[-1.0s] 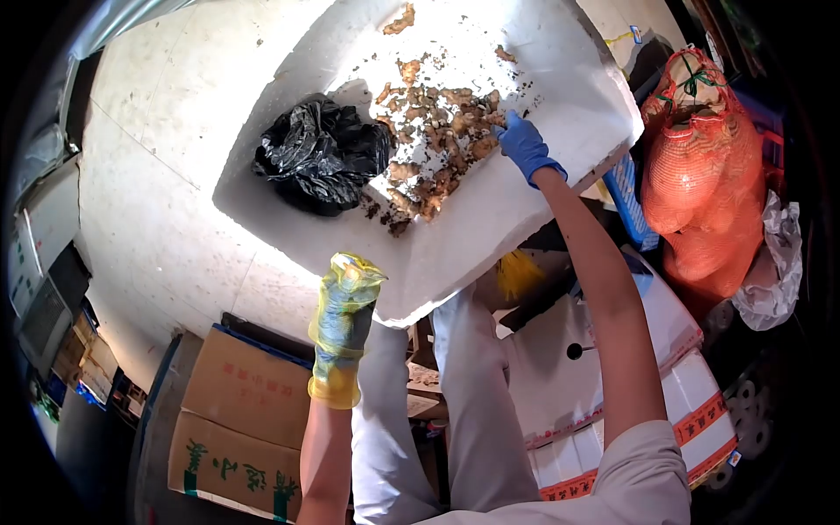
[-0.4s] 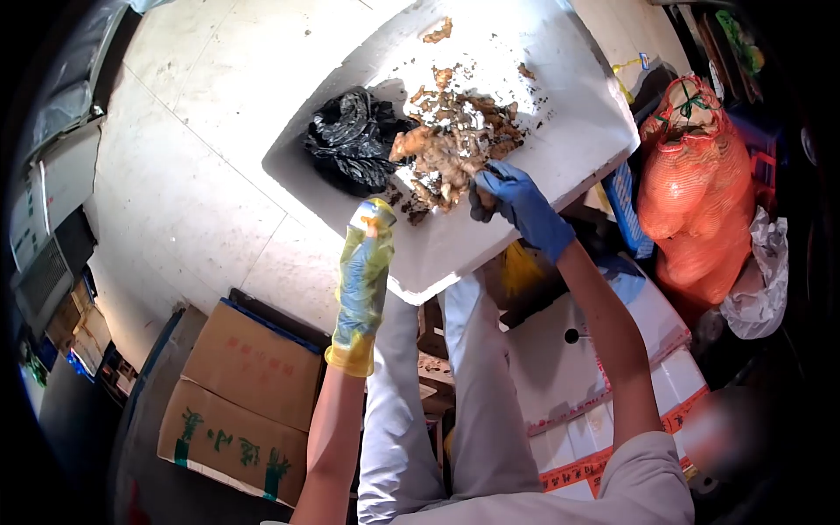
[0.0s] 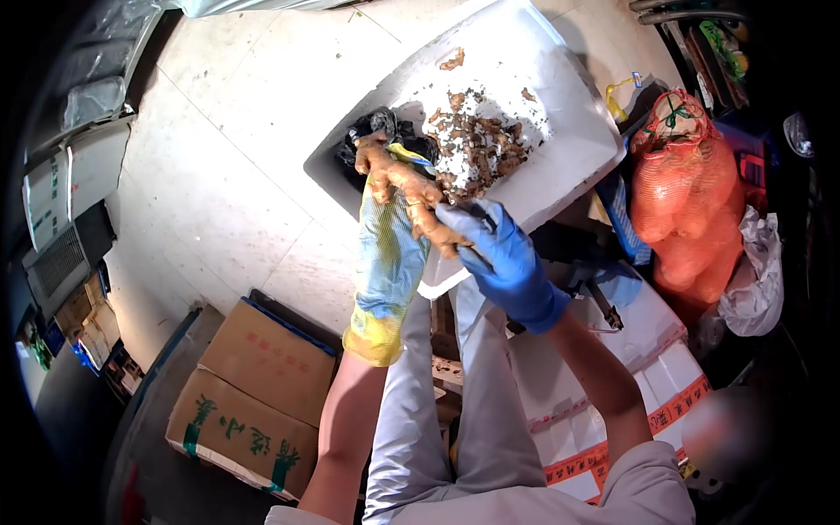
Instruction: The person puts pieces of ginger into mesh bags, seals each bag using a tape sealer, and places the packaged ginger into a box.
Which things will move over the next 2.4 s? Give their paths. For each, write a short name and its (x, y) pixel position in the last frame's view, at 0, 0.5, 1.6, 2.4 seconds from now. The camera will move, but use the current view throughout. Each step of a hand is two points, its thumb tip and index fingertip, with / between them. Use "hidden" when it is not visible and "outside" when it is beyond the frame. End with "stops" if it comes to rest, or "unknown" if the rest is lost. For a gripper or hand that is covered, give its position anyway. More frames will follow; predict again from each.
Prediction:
large knobby ginger root: (411, 188) (430, 223) (429, 258) (412, 218)
yellow mesh bag: (387, 269) (387, 315) (391, 316) (379, 245)
left hand: (368, 195)/(395, 170) (385, 229)/(427, 206) (379, 254)/(442, 246) (364, 208)/(403, 203)
right hand: (465, 246)/(456, 210) (455, 286)/(473, 222) (451, 296)/(457, 289) (502, 161)/(507, 162)

